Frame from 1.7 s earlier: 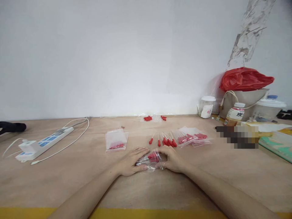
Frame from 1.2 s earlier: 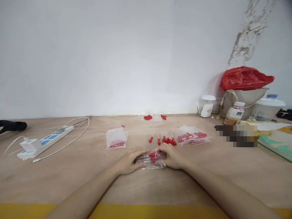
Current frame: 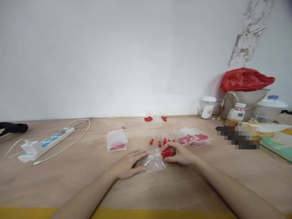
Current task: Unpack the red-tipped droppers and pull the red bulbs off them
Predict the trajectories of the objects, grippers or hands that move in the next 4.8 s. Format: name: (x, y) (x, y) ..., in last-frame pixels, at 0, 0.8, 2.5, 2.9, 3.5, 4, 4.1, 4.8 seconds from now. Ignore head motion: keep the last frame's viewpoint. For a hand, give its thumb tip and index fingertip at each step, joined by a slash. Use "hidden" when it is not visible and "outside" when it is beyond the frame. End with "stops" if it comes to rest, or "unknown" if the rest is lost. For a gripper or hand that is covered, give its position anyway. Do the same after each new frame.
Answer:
clear zip bag: (151, 162) (145, 164) (115, 139) (113, 137) (101, 145) stops
bunch of red-tipped droppers: (164, 154) (171, 130) (158, 141) (158, 141) hidden hidden hidden hidden
clear zip bag: (117, 141) (117, 141) (117, 141) (117, 141) (122, 141) (136, 144) stops
left hand: (145, 170)/(149, 153) (143, 153)/(144, 155) (110, 135)/(105, 133) (112, 139)/(103, 134) (124, 150)/(121, 148) (143, 149)/(142, 151) (144, 149)/(144, 150) (139, 153)/(139, 154)
right hand: (165, 161)/(163, 152) (171, 131)/(171, 129) (159, 145)/(158, 140) (159, 145)/(159, 141) (159, 146)/(159, 140) (159, 144)/(160, 140) (158, 143)/(157, 140) (159, 146)/(155, 140)

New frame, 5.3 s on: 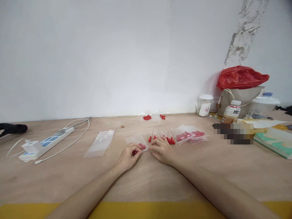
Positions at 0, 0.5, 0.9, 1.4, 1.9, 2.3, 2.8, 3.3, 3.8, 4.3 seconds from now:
clear zip bag: (136, 144) (137, 145) (137, 145) (138, 145) (136, 145) (138, 146) (142, 153) (142, 156) (146, 158) (146, 157)
left hand: (141, 151)/(142, 154) (143, 154)/(142, 156) (145, 156)/(143, 158) (146, 154)/(147, 156) (143, 152)/(144, 156) (140, 149)/(141, 153) (142, 149)/(144, 147) (140, 162)/(143, 149) (144, 167)/(146, 150) (144, 165)/(147, 151)
right hand: (152, 150)/(149, 150) (151, 152)/(148, 153) (150, 153)/(149, 153) (150, 152)/(148, 155) (147, 153)/(146, 155) (148, 155)/(148, 155) (149, 154)/(146, 150) (155, 156)/(151, 151) (154, 154)/(154, 153) (153, 157)/(153, 154)

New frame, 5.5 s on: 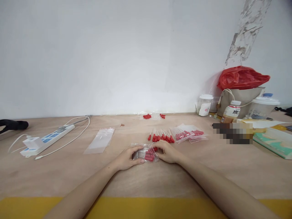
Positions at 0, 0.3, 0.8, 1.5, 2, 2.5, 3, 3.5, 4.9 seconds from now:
clear zip bag: (145, 154) (143, 152) (142, 152) (137, 152) (137, 152) (137, 152) (139, 153) (140, 154) (130, 154)
bunch of red-tipped droppers: (152, 150) (156, 147) (159, 150) (163, 132) (160, 136) (160, 137) hidden hidden hidden
bunch of red-tipped droppers: (146, 157) (144, 156) (143, 156) (137, 155) (137, 155) (137, 156) (141, 157) (144, 155) (180, 126)
left hand: (144, 162)/(146, 147) (140, 159)/(142, 146) (139, 159)/(141, 147) (135, 151)/(138, 145) (135, 151)/(138, 146) (135, 151)/(138, 146) (138, 159)/(142, 149) (142, 158)/(145, 147) (139, 155)/(143, 145)
right hand: (157, 154)/(150, 151) (159, 151)/(154, 148) (160, 154)/(156, 150) (165, 132)/(163, 129) (158, 137)/(156, 131) (156, 140)/(157, 131) (150, 155)/(148, 155) (144, 160)/(145, 155) (175, 126)/(177, 125)

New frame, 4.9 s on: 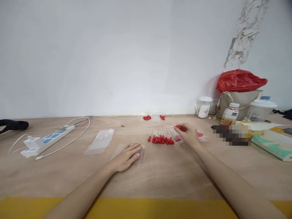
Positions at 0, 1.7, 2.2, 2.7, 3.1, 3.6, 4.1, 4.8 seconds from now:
clear zip bag: (130, 155) (103, 140) (101, 142) stops
bunch of red-tipped droppers: (180, 128) (170, 139) (170, 139) hidden hidden hidden hidden hidden
clear zip bag: (178, 137) (183, 136) (172, 136) (154, 138) (139, 150) (142, 154) stops
left hand: (139, 156)/(143, 146) (97, 143)/(99, 140) (135, 148)/(135, 146) (130, 138)/(132, 135) (135, 145)/(131, 139) (139, 151)/(142, 146) (151, 153)/(156, 154) (147, 151)/(150, 153)
right hand: (175, 128)/(176, 127) (187, 131)/(192, 132) unknown

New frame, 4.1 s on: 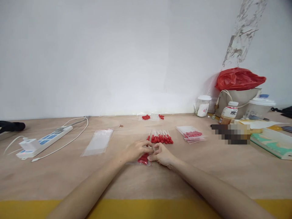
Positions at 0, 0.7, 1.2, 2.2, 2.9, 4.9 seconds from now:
clear zip bag: (142, 157) (141, 156) (138, 158) (140, 156) (139, 157) (137, 154)
bunch of red-tipped droppers: hidden hidden hidden (142, 152) (144, 154) (182, 128)
bunch of red-tipped droppers: hidden hidden hidden (141, 162) (142, 161) (139, 156)
left hand: (150, 153)/(154, 154) (146, 151)/(148, 153) (148, 152)/(148, 156) (138, 162)/(142, 147) (137, 162)/(140, 149) (132, 162)/(136, 150)
right hand: (147, 159)/(153, 147) (152, 156)/(150, 154) (150, 154)/(151, 157) (150, 156)/(147, 154) (145, 158)/(145, 152) (180, 129)/(180, 127)

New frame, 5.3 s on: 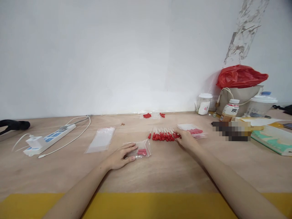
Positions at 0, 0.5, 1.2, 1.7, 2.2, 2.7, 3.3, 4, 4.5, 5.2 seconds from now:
clear zip bag: (138, 150) (139, 150) (139, 150) (140, 149) (139, 149) (132, 150) (136, 149) (107, 139) (105, 140) (102, 141)
bunch of red-tipped droppers: (141, 152) (140, 152) (140, 152) (144, 148) (149, 144) (178, 125) (176, 135) stops
zip bag of red-tipped droppers: (191, 129) (191, 129) (191, 129) (191, 129) (191, 129) (191, 129) (191, 129) (189, 130) (190, 130) (159, 159)
left hand: (134, 158)/(138, 147) (133, 153)/(138, 147) (134, 152)/(138, 145) (134, 154)/(138, 144) (132, 155)/(136, 146) (140, 156)/(145, 147) (128, 147)/(126, 143) (100, 141)/(97, 136) (115, 139)/(114, 136) unknown
right hand: (178, 138)/(172, 133) (170, 137)/(166, 135) (146, 157)/(145, 154) (147, 151)/(146, 148) (151, 145)/(150, 144) (180, 128)/(177, 124) (177, 134)/(173, 132) (194, 134)/(192, 132) (195, 126)/(195, 127) (148, 149)/(146, 150)

